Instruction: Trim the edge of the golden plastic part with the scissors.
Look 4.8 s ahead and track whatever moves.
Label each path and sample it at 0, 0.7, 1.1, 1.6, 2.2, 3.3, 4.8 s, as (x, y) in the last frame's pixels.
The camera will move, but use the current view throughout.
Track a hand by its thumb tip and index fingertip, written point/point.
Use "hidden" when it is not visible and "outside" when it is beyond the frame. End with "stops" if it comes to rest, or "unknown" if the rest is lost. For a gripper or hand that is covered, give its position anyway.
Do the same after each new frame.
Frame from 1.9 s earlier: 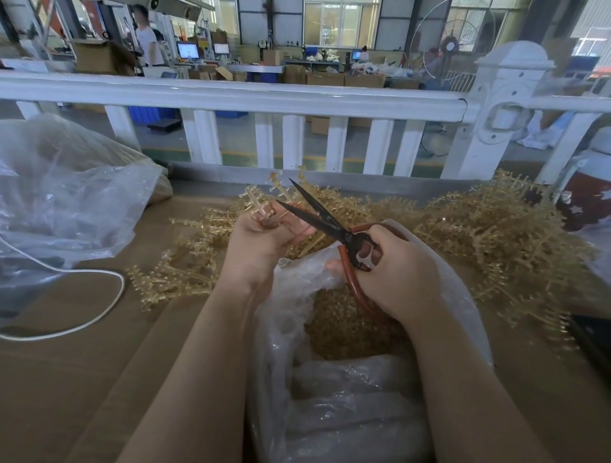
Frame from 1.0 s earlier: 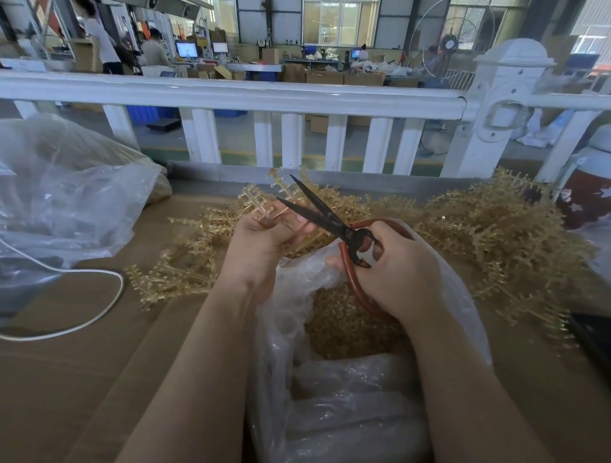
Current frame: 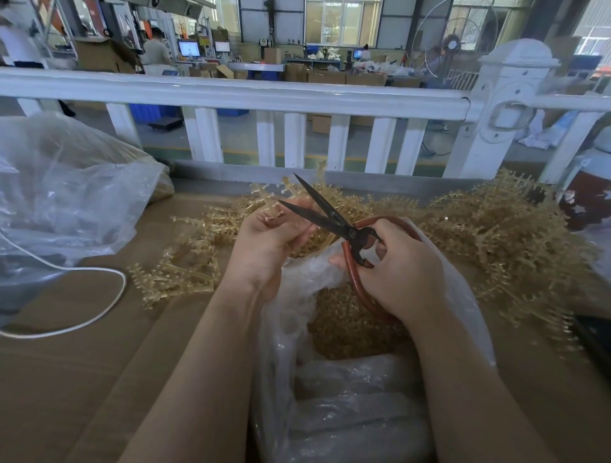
left hand: (310, 221)/(313, 207) (310, 221)/(300, 207) (311, 220)/(302, 206) (309, 221)/(298, 205) (310, 222)/(302, 211) (308, 221)/(294, 204) (312, 218)/(310, 214)

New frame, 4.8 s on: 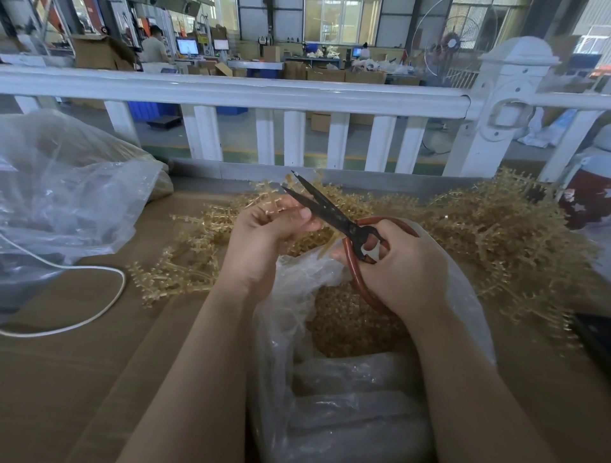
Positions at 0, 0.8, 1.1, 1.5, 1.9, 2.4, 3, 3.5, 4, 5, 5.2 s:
red-handled scissors: (353, 231) (352, 230) (350, 231) (349, 232) (352, 231) (375, 210) (372, 210) (347, 233) (347, 233) (348, 224) (353, 221)
golden plastic sprig: (291, 205) (295, 206) (294, 206) (293, 208) (289, 211) (313, 220) (311, 230) (303, 220) (304, 221) (304, 230) (310, 231)
left hand: (311, 216)/(309, 212) (310, 218)/(317, 211) (309, 214)/(316, 210) (305, 214)/(312, 211) (298, 217)/(302, 219) (325, 230)/(320, 220) (306, 215)/(315, 220) (300, 212)/(309, 208) (302, 211)/(312, 215) (298, 205)/(308, 206) (306, 208)/(312, 209)
right hand: (332, 247)/(360, 243) (334, 244)/(366, 248) (330, 245)/(358, 243) (331, 246)/(354, 239) (329, 251)/(350, 239) (352, 229)/(357, 244) (344, 227)/(357, 237) (325, 254)/(353, 242) (328, 252)/(353, 248) (331, 247)/(347, 248) (327, 242)/(341, 247)

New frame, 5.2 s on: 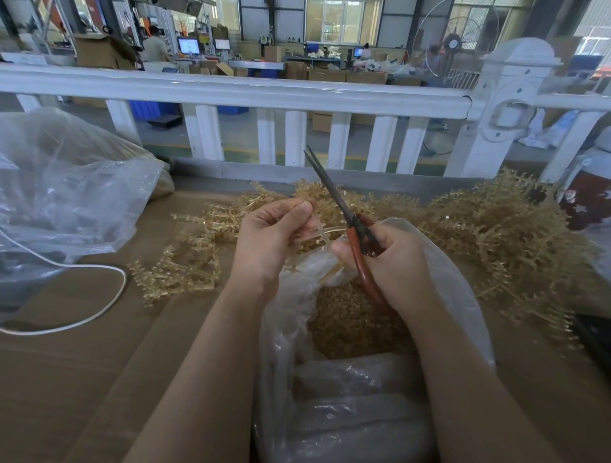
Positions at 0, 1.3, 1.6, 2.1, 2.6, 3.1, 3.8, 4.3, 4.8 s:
red-handled scissors: (354, 221) (389, 201) (379, 205) (348, 231) (346, 233) (344, 233) (347, 231) (347, 230) (361, 212)
golden plastic sprig: (311, 231) (324, 217) (321, 214) (304, 210) (301, 208) (301, 207) (306, 209) (307, 210) (331, 221)
left hand: (308, 207)/(314, 209) (321, 218)/(325, 217) (318, 219)/(320, 208) (308, 215)/(305, 203) (308, 213)/(307, 200) (307, 212)/(300, 203) (314, 217)/(314, 208) (315, 218)/(314, 209) (340, 240)/(338, 232)
right hand: (329, 242)/(343, 247) (363, 218)/(370, 230) (355, 222)/(365, 230) (327, 252)/(346, 244) (324, 254)/(351, 247) (322, 256)/(345, 253) (326, 249)/(352, 248) (330, 250)/(348, 248) (342, 239)/(342, 243)

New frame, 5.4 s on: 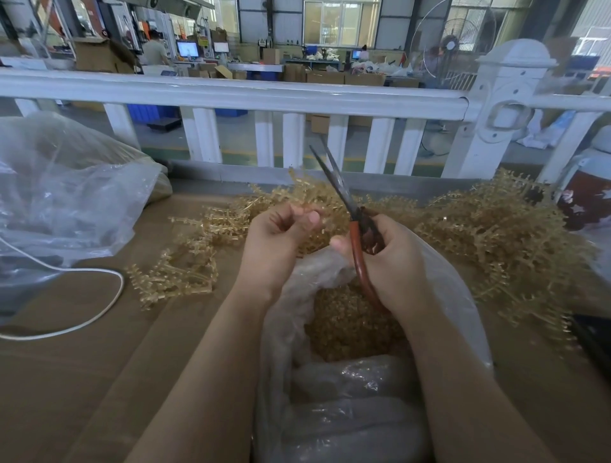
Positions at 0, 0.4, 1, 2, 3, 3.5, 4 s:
red-handled scissors: (357, 215) (346, 230) (346, 230) (348, 230) (354, 217) (352, 219) (345, 231)
golden plastic sprig: (311, 205) (295, 195) (297, 195) (300, 199) (327, 224) (325, 222) (310, 203)
left hand: (315, 216)/(317, 224) (301, 213)/(309, 215) (305, 209)/(311, 213) (310, 214)/(314, 219) (339, 238)/(344, 237) (326, 223)/(321, 229) (302, 215)/(310, 216)
right hand: (332, 238)/(349, 239) (324, 252)/(350, 241) (325, 249)/(352, 245) (327, 249)/(359, 250) (337, 238)/(340, 238) (340, 239)/(343, 244) (324, 253)/(348, 239)

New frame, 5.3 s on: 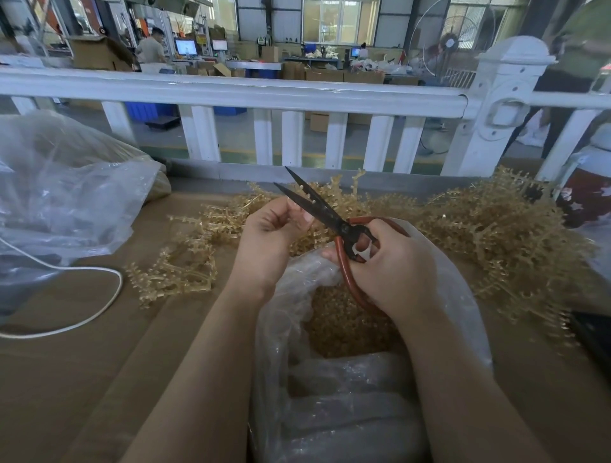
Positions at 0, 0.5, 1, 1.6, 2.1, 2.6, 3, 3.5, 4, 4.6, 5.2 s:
golden plastic sprig: (320, 201) (311, 210) (314, 207) (314, 208) (315, 208) (317, 208) (317, 207) (323, 209) (317, 219) (320, 223) (317, 217)
left hand: (310, 213)/(316, 218) (298, 215)/(312, 212) (302, 212)/(317, 210) (306, 213)/(319, 216) (299, 201)/(319, 206) (301, 203)/(318, 210) (299, 202)/(317, 210) (304, 211)/(325, 222) (321, 217)/(328, 240) (330, 246)/(338, 244) (320, 241)/(319, 230)
right hand: (323, 245)/(354, 244) (326, 245)/(352, 245) (327, 247)/(353, 238) (326, 247)/(354, 243) (325, 248)/(350, 243) (325, 247)/(349, 239) (326, 249)/(350, 245) (326, 245)/(336, 248) (325, 255)/(334, 249) (323, 256)/(331, 246) (332, 246)/(343, 249)

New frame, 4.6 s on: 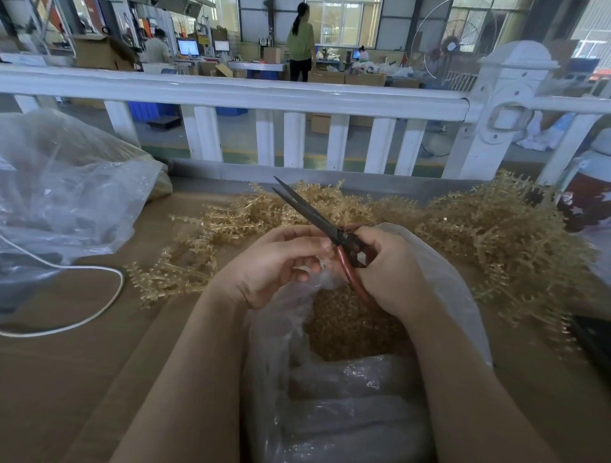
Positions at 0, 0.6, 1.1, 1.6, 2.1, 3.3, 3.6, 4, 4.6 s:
red-handled scissors: (341, 238) (352, 227) (363, 212) (396, 203) (383, 207) (379, 204) (379, 204) (374, 213) (347, 237)
golden plastic sprig: (323, 224) (319, 219) (326, 208) (328, 222) (336, 222) (332, 221) (330, 221) (303, 209) (280, 199)
left hand: (332, 248)/(340, 246) (322, 243)/(321, 232) (348, 238)/(343, 223) (325, 217)/(329, 214) (352, 248)/(355, 238) (349, 245)/(351, 238) (351, 245)/(353, 240) (317, 220)/(320, 227) (306, 209)/(299, 216)
right hand: (324, 258)/(333, 248) (334, 247)/(345, 251) (335, 238)/(336, 236) (362, 234)/(373, 232) (351, 231)/(354, 234) (348, 230)/(351, 228) (347, 230)/(350, 231) (343, 233)/(358, 231) (327, 259)/(346, 242)

